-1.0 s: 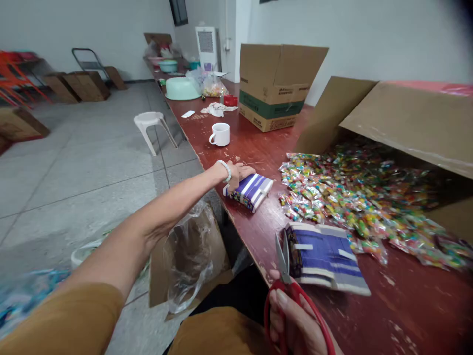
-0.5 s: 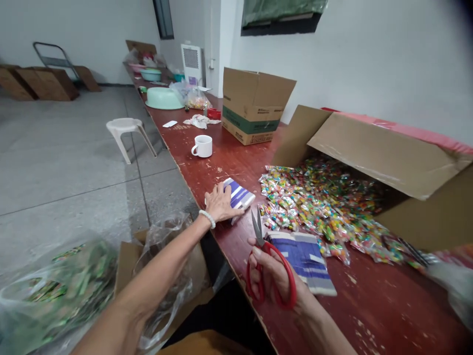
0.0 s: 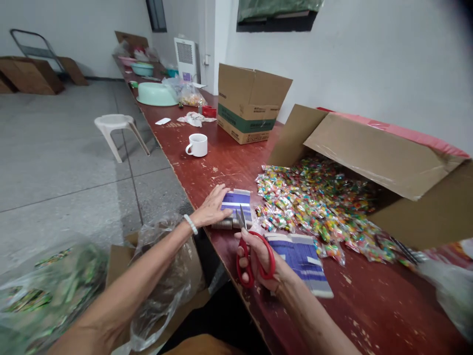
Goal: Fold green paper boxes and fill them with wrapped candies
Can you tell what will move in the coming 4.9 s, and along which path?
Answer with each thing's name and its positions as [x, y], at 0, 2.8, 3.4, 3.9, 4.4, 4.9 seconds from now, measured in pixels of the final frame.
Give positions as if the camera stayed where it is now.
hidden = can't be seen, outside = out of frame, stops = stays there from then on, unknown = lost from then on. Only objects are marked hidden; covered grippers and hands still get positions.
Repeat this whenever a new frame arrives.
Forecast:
purple bundle of flat paper boxes: [234, 208] hidden [240, 181] [234, 181] stops

